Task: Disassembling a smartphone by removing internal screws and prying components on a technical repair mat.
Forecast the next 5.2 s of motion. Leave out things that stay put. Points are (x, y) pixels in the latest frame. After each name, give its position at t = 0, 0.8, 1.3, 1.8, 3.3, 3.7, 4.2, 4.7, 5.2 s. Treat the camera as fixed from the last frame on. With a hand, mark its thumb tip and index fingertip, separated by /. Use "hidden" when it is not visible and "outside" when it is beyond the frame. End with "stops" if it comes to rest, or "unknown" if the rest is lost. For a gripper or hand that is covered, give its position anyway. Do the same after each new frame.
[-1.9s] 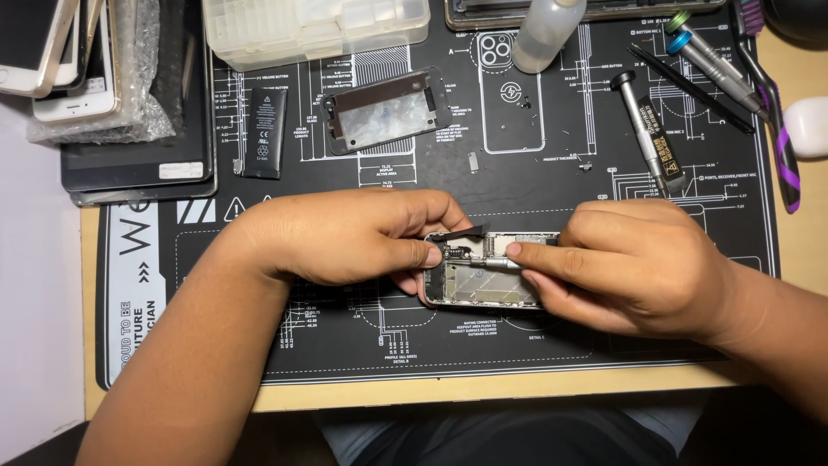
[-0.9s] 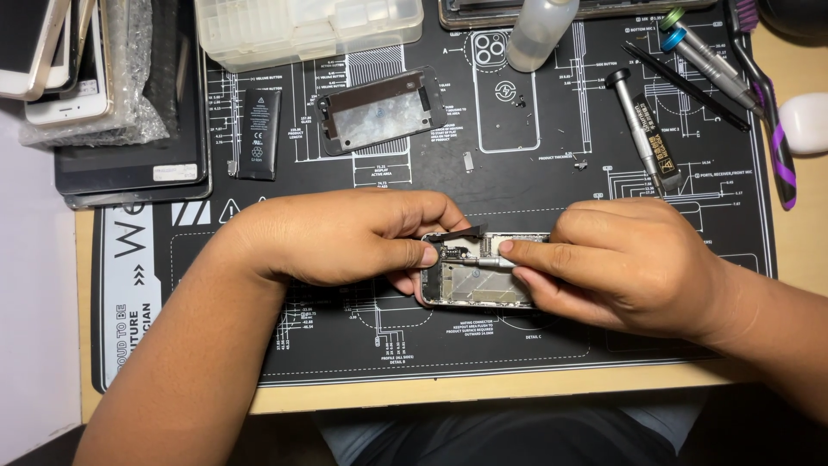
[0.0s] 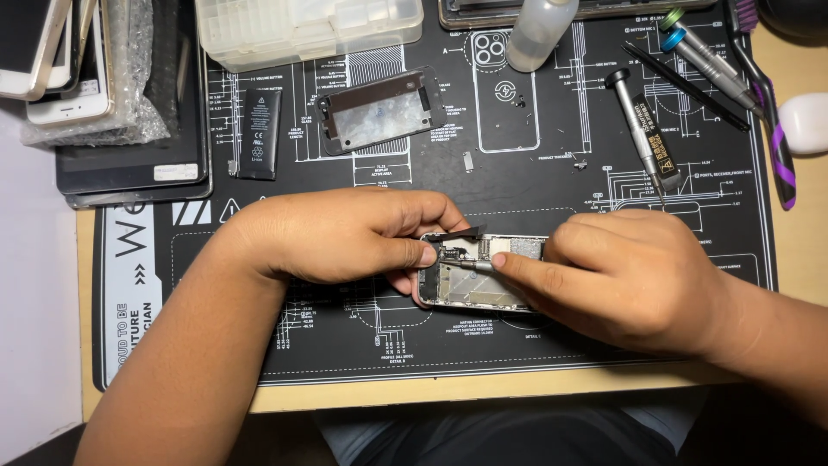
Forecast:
slim silver precision screwdriver: (486, 265) (490, 274) (479, 270) (488, 276) (486, 270) (485, 271) (484, 271) (488, 270) (510, 275)
right hand: (523, 281)/(503, 255) (503, 294)/(508, 258) (525, 283)/(496, 263) (511, 292)/(500, 257) (511, 289)/(503, 260) (513, 294)/(502, 265) (530, 295)/(501, 264) (545, 290)/(504, 273) (555, 293)/(525, 274)

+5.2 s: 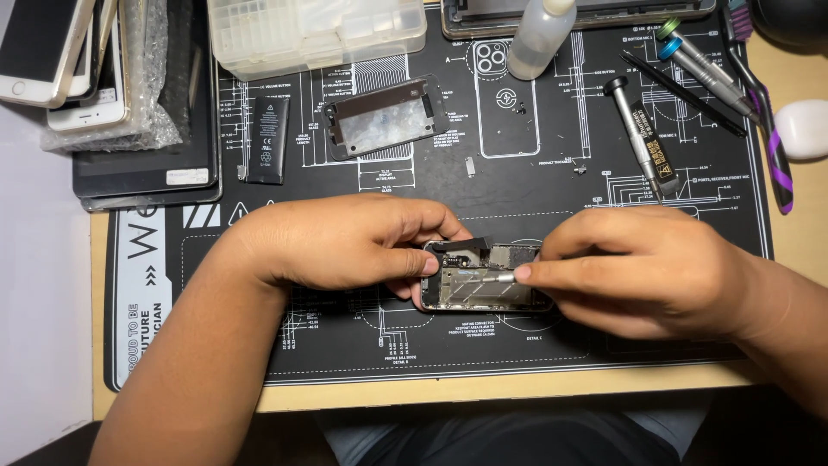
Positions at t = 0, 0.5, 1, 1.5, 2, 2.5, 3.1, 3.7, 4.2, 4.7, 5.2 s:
slim silver precision screwdriver: (510, 276) (551, 212) (541, 182) (495, 183) (479, 187) (480, 183) (508, 275) (491, 299) (494, 299) (549, 245) (577, 259)
left hand: (435, 260)/(470, 258) (432, 265)/(473, 258) (426, 269)/(449, 242) (432, 271)/(454, 243) (403, 167)/(408, 150) (426, 184)/(425, 162) (407, 277)/(406, 247) (426, 286)/(434, 250) (418, 280)/(431, 253) (454, 328)/(442, 243) (446, 309)/(471, 257)
right hand: (554, 294)/(525, 275) (564, 222)/(564, 196) (571, 188)/(553, 170) (534, 204)/(509, 175) (519, 213)/(487, 182) (517, 207)/(489, 176) (536, 287)/(508, 258) (512, 305)/(484, 275) (520, 303)/(491, 276) (568, 259)/(562, 232) (599, 271)/(587, 233)

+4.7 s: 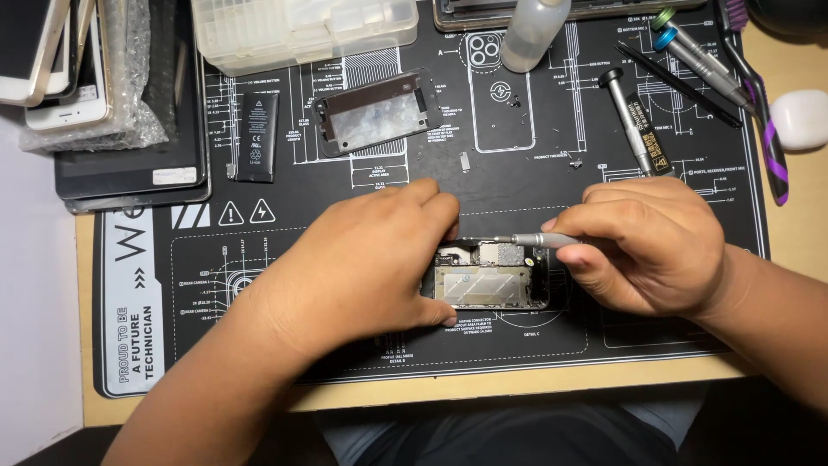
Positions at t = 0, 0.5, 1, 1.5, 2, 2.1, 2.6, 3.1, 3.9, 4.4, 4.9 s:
opened smartphone chassis: (484, 273) (490, 282) (496, 256) stops
slim silver precision screwdriver: (546, 239) (575, 253) (556, 273) (495, 280) (488, 283) (488, 283) (490, 286) (479, 283) (485, 283) (483, 283) (477, 283)
left hand: (451, 325)/(438, 239) (443, 306)/(467, 253) (430, 290)/(474, 229) (427, 292)/(471, 226) (429, 291)/(474, 227) (431, 291)/(472, 227) (430, 286)/(472, 225) (431, 284)/(470, 223) (433, 286)/(469, 225) (432, 290)/(469, 221) (432, 291)/(469, 218)
right hand: (566, 253)/(559, 226) (597, 265)/(584, 227) (570, 285)/(576, 257) (531, 312)/(514, 270) (526, 318)/(506, 270) (525, 318)/(502, 270) (517, 313)/(504, 272) (523, 294)/(496, 280) (493, 303)/(490, 262) (489, 299)/(499, 269) (492, 298)/(496, 276)

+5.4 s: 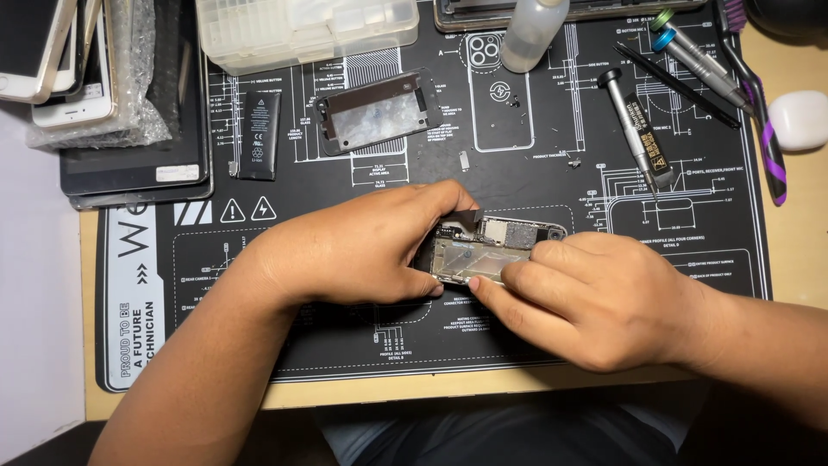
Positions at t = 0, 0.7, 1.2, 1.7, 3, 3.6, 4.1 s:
slim silver precision screwdriver: (463, 281) (462, 279) (461, 278) (466, 277) (514, 262) (553, 230) (554, 216)
left hand: (429, 286)/(467, 224) (428, 288)/(468, 220) (430, 288)/(466, 222) (428, 291)/(466, 222) (430, 286)/(469, 223) (427, 281)/(466, 226) (437, 314)/(459, 214)
right hand: (509, 296)/(481, 281) (510, 299)/(477, 276) (496, 300)/(475, 271) (516, 290)/(485, 273) (549, 293)/(530, 253) (570, 238)/(570, 211) (567, 222)/(566, 196)

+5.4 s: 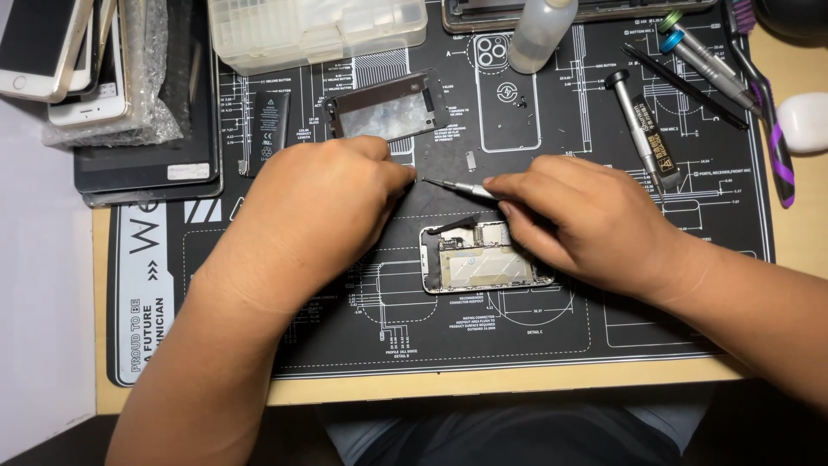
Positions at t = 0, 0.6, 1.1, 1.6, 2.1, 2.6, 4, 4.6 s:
slim silver precision screwdriver: (483, 192) (486, 189) (486, 190) (536, 194) (517, 248) (498, 255) (488, 279) (485, 277)
left hand: (375, 196)/(396, 193) (392, 192)/(417, 183) (398, 192)/(427, 178) (410, 215)/(398, 212) (411, 244)/(409, 244) (412, 242)/(423, 223) (414, 242)/(421, 231) (409, 241)/(421, 234)
right hand: (506, 205)/(493, 183) (508, 204)/(495, 182) (509, 205)/(495, 183) (551, 210)/(553, 194) (548, 251)/(521, 229) (531, 273)/(499, 237) (527, 288)/(495, 259) (535, 280)/(493, 257)

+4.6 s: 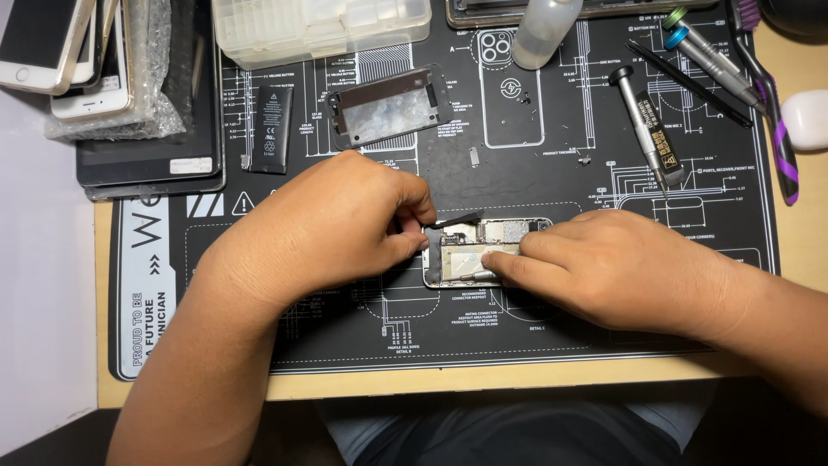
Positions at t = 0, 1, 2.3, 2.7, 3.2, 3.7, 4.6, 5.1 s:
left hand: (411, 237)/(423, 230) (425, 284)/(412, 241) (425, 279)/(409, 241) (423, 273)/(415, 235) (417, 288)/(419, 230) (420, 283)/(423, 231) (427, 298)/(417, 229) (434, 304)/(418, 227)
right hand: (537, 278)/(495, 254) (503, 297)/(491, 262) (510, 283)/(482, 276) (521, 291)/(487, 275) stops

